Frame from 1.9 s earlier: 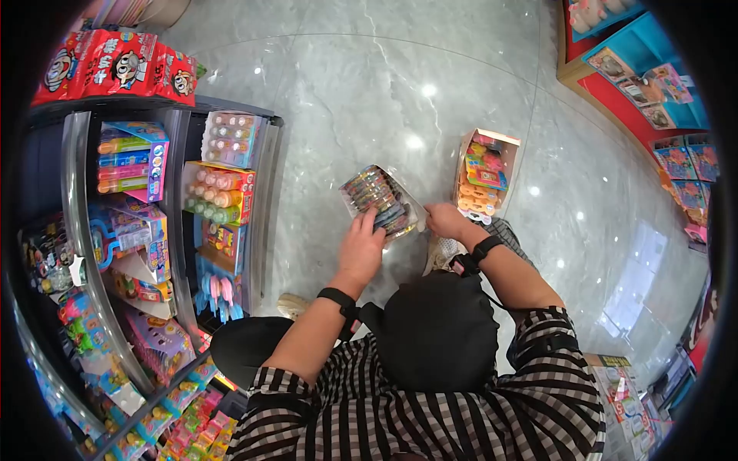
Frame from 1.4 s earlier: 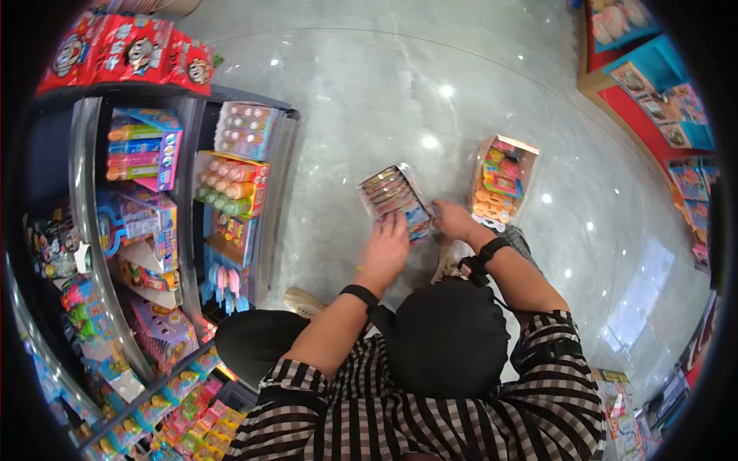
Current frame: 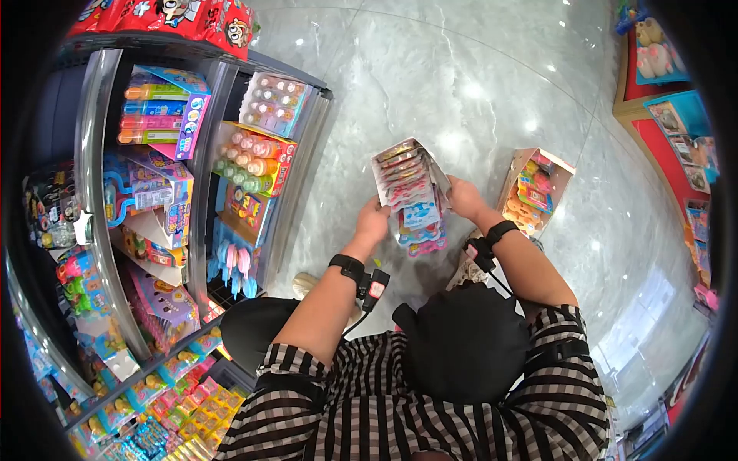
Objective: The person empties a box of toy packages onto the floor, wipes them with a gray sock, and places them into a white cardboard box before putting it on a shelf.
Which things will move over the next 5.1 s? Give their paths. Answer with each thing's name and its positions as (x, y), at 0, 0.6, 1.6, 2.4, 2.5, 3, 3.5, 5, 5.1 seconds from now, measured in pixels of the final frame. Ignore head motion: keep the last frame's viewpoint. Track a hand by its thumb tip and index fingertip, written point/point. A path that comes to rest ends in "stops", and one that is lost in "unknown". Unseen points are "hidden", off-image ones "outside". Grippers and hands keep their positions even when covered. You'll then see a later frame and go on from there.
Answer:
white cardboard display box: (409, 188) (424, 211) (417, 216) (413, 229) (424, 218) (443, 218) (441, 207) stops
bunch of blue-green toy packages: (422, 229) (438, 171) (421, 175) (410, 179) (413, 176) hidden hidden (546, 172) (587, 196)
stack of colorful doll toy packages: (400, 161) hidden hidden hidden hidden (432, 182) hidden (433, 185) (433, 185)
left hand: (388, 205)/(382, 196) (398, 215)/(391, 211) (396, 211)/(402, 210) (401, 214)/(408, 210) (415, 208)/(415, 201) (438, 214)/(435, 197) (407, 233)/(410, 230) (428, 204)/(429, 187) (401, 204)/(403, 193)
right hand: (447, 194)/(445, 182) (450, 223)/(445, 225) (448, 211)/(446, 209) (428, 203)/(429, 176) (436, 202)/(434, 174) (465, 221)/(459, 214) (474, 209)/(484, 196) (578, 145)/(564, 146) (618, 184)/(608, 179)

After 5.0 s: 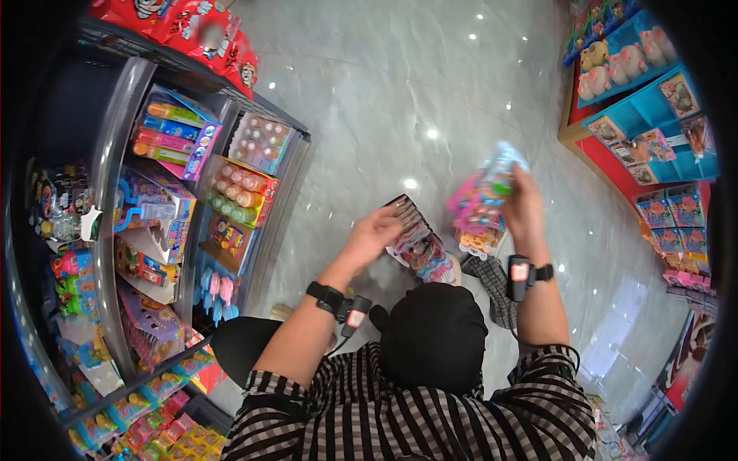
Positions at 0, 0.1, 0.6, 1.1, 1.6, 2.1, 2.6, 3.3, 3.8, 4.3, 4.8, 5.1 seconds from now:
white cardboard display box: (409, 232) (409, 232) (409, 232) (409, 232) (409, 232) (388, 211) (360, 220) (374, 223) stops
bunch of blue-green toy packages: (490, 190) (530, 207) (517, 235) stops
bunch of colorful doll toy packages: (434, 260) (434, 260) (434, 260) (424, 256) (419, 241) (403, 235) (439, 222) (439, 184) stops
pink-backed toy packages: hidden hidden hidden hidden hidden hidden (373, 229) (394, 232) (395, 231) (435, 191) (418, 161) (418, 161)
stack of colorful doll toy packages: (402, 214) (402, 214) (402, 214) (402, 214) (402, 214) (382, 193) (351, 197) (363, 205) (364, 213) (360, 213) (367, 212) (365, 210)
left hand: (397, 225)/(397, 213) (374, 227)/(374, 220) (372, 264)/(370, 260) (364, 278)/(362, 271) (364, 277)/(359, 271) (380, 236)/(378, 239) (342, 237)/(346, 240) (370, 247)/(374, 248) (372, 253)/(375, 256) (362, 255)/(366, 256) (363, 251)/(363, 255) (369, 247)/(367, 249)
right hand: (515, 165)/(504, 168) (557, 192)/(549, 191) (544, 231)/(552, 229) (435, 255)/(449, 259) (428, 237)/(433, 248) (411, 233)/(418, 245) (460, 224)/(463, 237) (420, 241)/(425, 251) (414, 239)/(419, 246) (458, 215)/(459, 218) (419, 222)/(427, 211) (385, 225)/(363, 196)

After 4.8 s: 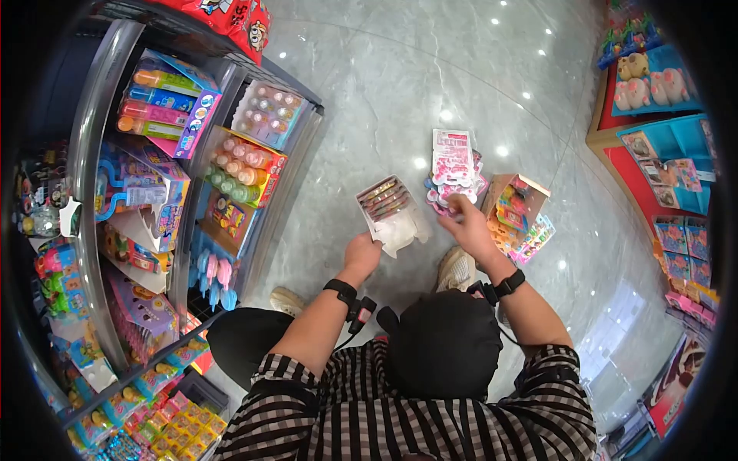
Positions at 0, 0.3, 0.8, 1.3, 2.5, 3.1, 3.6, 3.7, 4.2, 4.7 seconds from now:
white cardboard display box: (391, 216) (394, 215) (399, 213) (401, 237) (400, 198) (420, 185) (418, 174) (422, 189) (387, 243) (330, 250)
gray checked sock: hidden hidden hidden hidden hidden hidden (505, 283) (505, 283) (565, 317) (322, 273)
stack of colorful doll toy packages: (384, 199) (386, 200) (392, 197) (406, 217) (409, 234) stops
left hand: (376, 241)/(375, 244) (384, 238)/(381, 239) (385, 235)/(380, 236) (373, 239)/(366, 240) (362, 224)/(360, 228) (366, 226)/(343, 188) (369, 221)/(355, 180) (372, 231)/(355, 187) (349, 260)/(307, 218) (313, 299)/(274, 232)
right hand: (442, 216)/(450, 205) (404, 217)/(384, 183) (403, 204)/(393, 188) (422, 225)/(422, 197) (423, 229)/(428, 175) (458, 232)/(460, 175) (519, 289)/(537, 280) (504, 296)/(522, 285) (572, 296)/(574, 267) (317, 265)/(305, 208)

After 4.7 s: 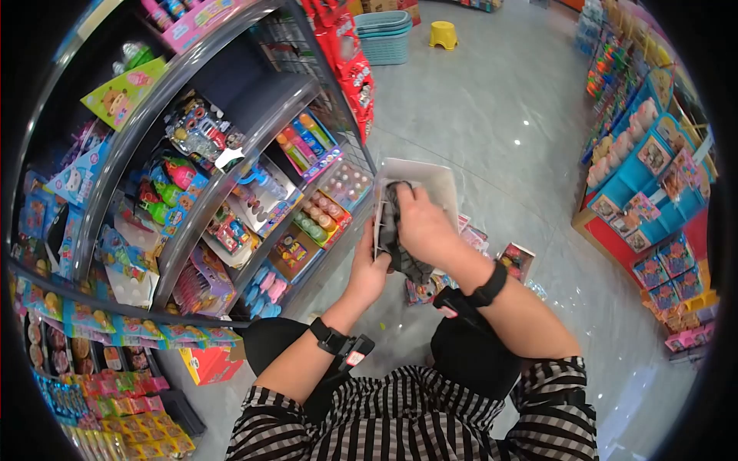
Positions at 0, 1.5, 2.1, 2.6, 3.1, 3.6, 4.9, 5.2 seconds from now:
white cardboard display box: (417, 202) (344, 204) (397, 219) (357, 210) (386, 210) (375, 202) (385, 251) (383, 257)
gray checked sock: (400, 234) (441, 228) (409, 292) (445, 309) (384, 234) (404, 279) (525, 325) (525, 325)
left hand: (387, 256)/(372, 221) (336, 233)/(335, 224) (383, 253)/(359, 229) (343, 226)/(346, 226) (376, 255)/(365, 239) (355, 244)/(337, 206) (366, 287)/(363, 283) (366, 288)/(363, 289)
right hand: (404, 219)/(405, 195) (437, 199)/(449, 199) (388, 243)/(401, 232) (429, 283)/(437, 278) (393, 209)/(402, 203) (400, 263)/(402, 259) (449, 282)/(452, 273) (441, 289)/(441, 269)

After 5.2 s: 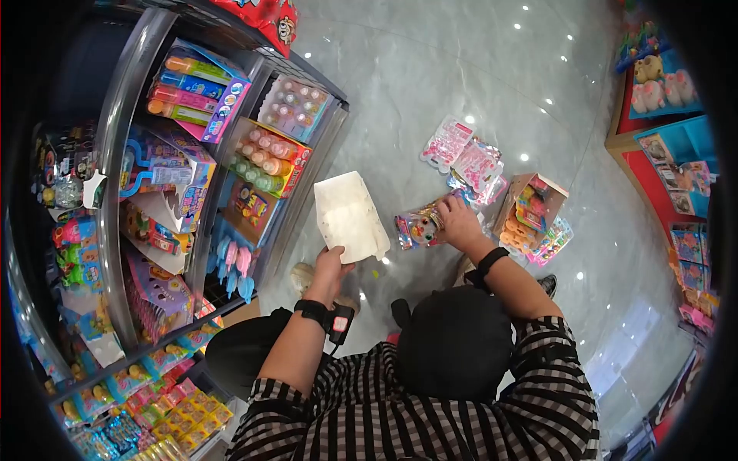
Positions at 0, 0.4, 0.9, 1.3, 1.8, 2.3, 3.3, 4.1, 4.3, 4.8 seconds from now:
white cardboard display box: (351, 217) (359, 215) (356, 215) (375, 206) (383, 217) stops
gray checked sock: (548, 285) (548, 285) (548, 285) (548, 285) (548, 285) (548, 285) hidden (528, 298) (539, 282) (460, 234)
stack of colorful doll toy packages: (423, 226) (430, 226) (435, 235) (444, 242) (447, 240) (451, 238) (467, 241) (469, 250) stops
single pink-backed doll toy package: hidden hidden hidden hidden hidden hidden (461, 232) (425, 228) (410, 222) (454, 98)
left hand: (342, 247)/(341, 243) (348, 240)/(346, 238) (343, 244)/(340, 241) (371, 226)/(365, 227) (372, 238)/(365, 238) (375, 257)/(372, 255) (443, 252)/(436, 208) (396, 201)/(443, 206) (360, 198)/(432, 192) (269, 141)/(511, 77)
right hand: (441, 233)/(440, 206) (450, 228)/(449, 211) (450, 241)/(436, 217) (457, 239)/(447, 224) (462, 241)/(458, 228) (471, 237)/(470, 226) (481, 221)/(484, 216) (524, 305)/(543, 291) (557, 281)/(560, 267) (445, 329)/(478, 242)

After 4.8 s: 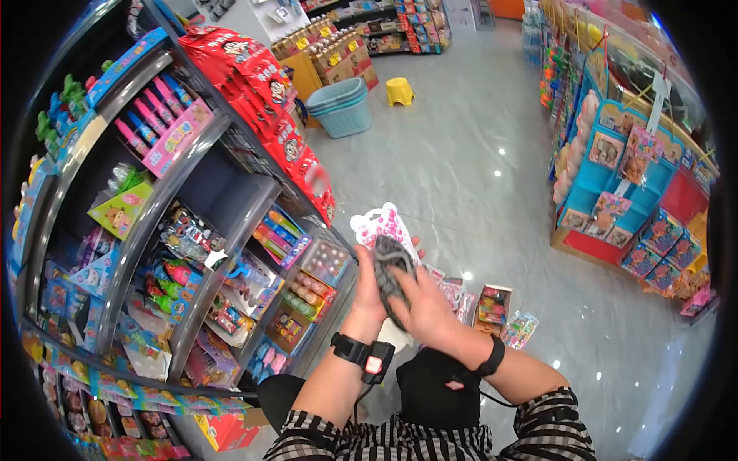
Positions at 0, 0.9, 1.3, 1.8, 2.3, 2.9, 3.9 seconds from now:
gray checked sock: (392, 272) (402, 251) (389, 254) (379, 302) (400, 263) (383, 257) (415, 261)
single pink-backed doll toy package: (384, 239) (379, 270) (371, 274) (357, 274) (369, 274) (359, 261) (384, 279)
left hand: (350, 245)/(402, 231) (357, 266)/(397, 250) (349, 263)/(393, 256) (347, 261)/(364, 259) (369, 275)/(367, 265) (361, 275)/(365, 264) (376, 288)/(375, 264)
right hand: (392, 301)/(393, 268) (395, 248)/(410, 227) (382, 241)/(397, 221) (370, 290)/(380, 270) (397, 249)/(409, 225) (384, 274)/(387, 251) (412, 255)/(415, 235)

